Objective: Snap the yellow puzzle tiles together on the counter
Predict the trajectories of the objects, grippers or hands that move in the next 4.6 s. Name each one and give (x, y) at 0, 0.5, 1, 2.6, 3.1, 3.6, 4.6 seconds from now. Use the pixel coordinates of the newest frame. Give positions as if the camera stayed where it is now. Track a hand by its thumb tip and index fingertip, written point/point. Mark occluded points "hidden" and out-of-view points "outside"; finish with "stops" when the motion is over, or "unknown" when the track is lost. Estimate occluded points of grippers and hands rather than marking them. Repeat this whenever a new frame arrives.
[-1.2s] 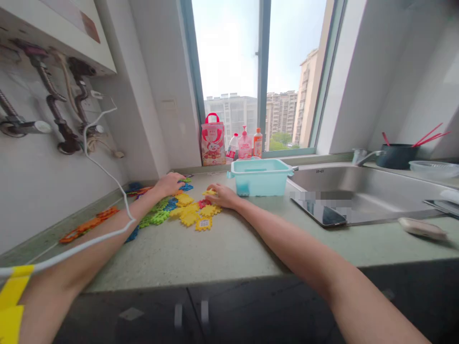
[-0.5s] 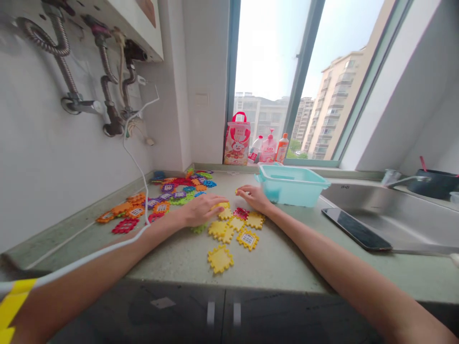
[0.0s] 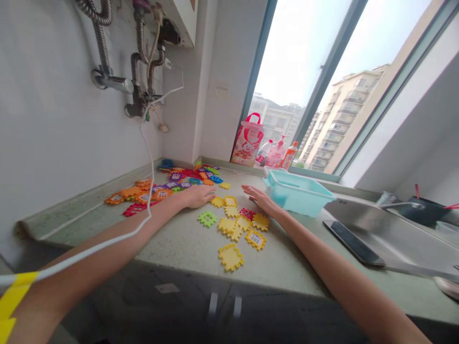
green puzzle tile: (207, 219) (207, 219) (207, 219) (207, 219) (207, 219) (207, 219) (195, 207)
pink puzzle tile: (247, 213) (247, 213) (247, 213) (247, 213) (247, 213) (247, 213) (244, 196)
yellow puzzle tile: (224, 185) (224, 185) (224, 185) (228, 185) (212, 202) (216, 203) (213, 200)
left hand: (215, 196)/(216, 191) (205, 195)/(214, 194) (204, 194)/(213, 192) (230, 182)/(229, 178) (212, 196)/(216, 189) (215, 203)/(222, 196) (200, 211)/(191, 208)
right hand: (247, 186)/(239, 186) (322, 227)/(321, 217) (342, 238)/(349, 228) unknown

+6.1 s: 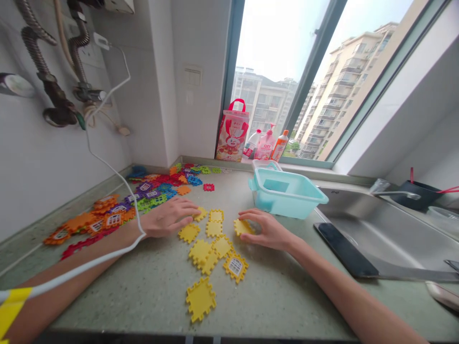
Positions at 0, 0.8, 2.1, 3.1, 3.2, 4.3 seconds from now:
yellow puzzle tile: (199, 214) (183, 215) (192, 222) (207, 214) (209, 213) (211, 217)
yellow puzzle tile: (243, 228) (247, 228) (237, 252) (226, 208) (227, 207) (232, 210)
left hand: (192, 219)/(202, 216) (182, 222)/(185, 212) (189, 235)/(189, 223) (206, 225)/(204, 212) (207, 225)/(206, 211) (212, 227)/(217, 215)
right hand: (240, 238)/(237, 222) (248, 241)/(246, 227) (231, 277)/(236, 255) (224, 215)/(223, 206) (225, 216)/(224, 208) (230, 220)/(227, 209)

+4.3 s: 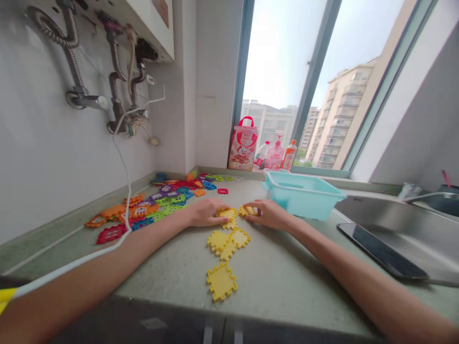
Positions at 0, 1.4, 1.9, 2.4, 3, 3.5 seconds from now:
yellow puzzle tile: (227, 213) (229, 213) (228, 214) (223, 216) (220, 210) (219, 209)
yellow puzzle tile: (247, 211) (249, 211) (248, 207) (248, 205) (235, 221) (242, 215)
left hand: (229, 222)/(233, 213) (229, 218)/(234, 211) (217, 217)/(238, 214) (225, 227)/(239, 216) (224, 216)/(223, 209) (224, 216)/(221, 209)
right hand: (246, 218)/(243, 209) (247, 217)/(243, 206) (246, 214)/(243, 203) (244, 210)/(243, 200) (234, 229)/(230, 217) (243, 222)/(239, 212)

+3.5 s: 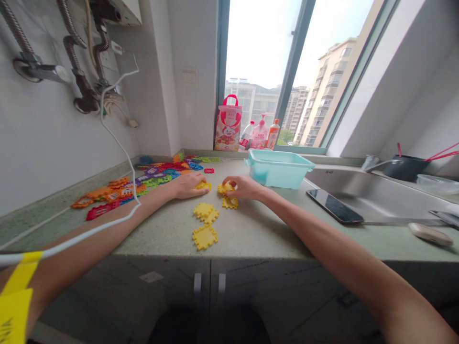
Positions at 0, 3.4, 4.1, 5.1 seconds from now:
yellow puzzle tile: (229, 203) (229, 203) (229, 203) (226, 194)
left hand: (209, 191)/(206, 186) (205, 193)/(204, 187) (214, 199)/(220, 192) (200, 199)/(200, 187)
right hand: (226, 195)/(223, 187) (219, 176)/(203, 168) (217, 191)/(205, 188) (228, 202)/(224, 191)

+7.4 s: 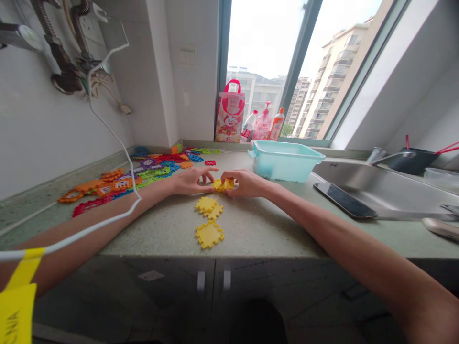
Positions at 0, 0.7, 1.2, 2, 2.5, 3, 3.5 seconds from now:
yellow puzzle tile: (209, 234) (209, 234) (207, 228) (229, 197) stops
stack of yellow puzzle tiles: (209, 207) (209, 207) (200, 206) (230, 185) (228, 179) (225, 180) (235, 161)
yellow puzzle tile: (224, 185) (271, 148) hidden hidden hidden hidden hidden
left hand: (214, 191)/(219, 171) (208, 186)/(211, 175) (209, 185)/(211, 179) (212, 186)/(217, 179) (215, 191)/(225, 180) (216, 190)/(226, 176) (212, 188)/(214, 173)
right hand: (227, 192)/(222, 184) (274, 136)/(278, 132) (201, 247)/(182, 222) (236, 180)/(226, 177) (235, 184)/(229, 176) (227, 186)/(227, 180) (241, 168)/(237, 159)

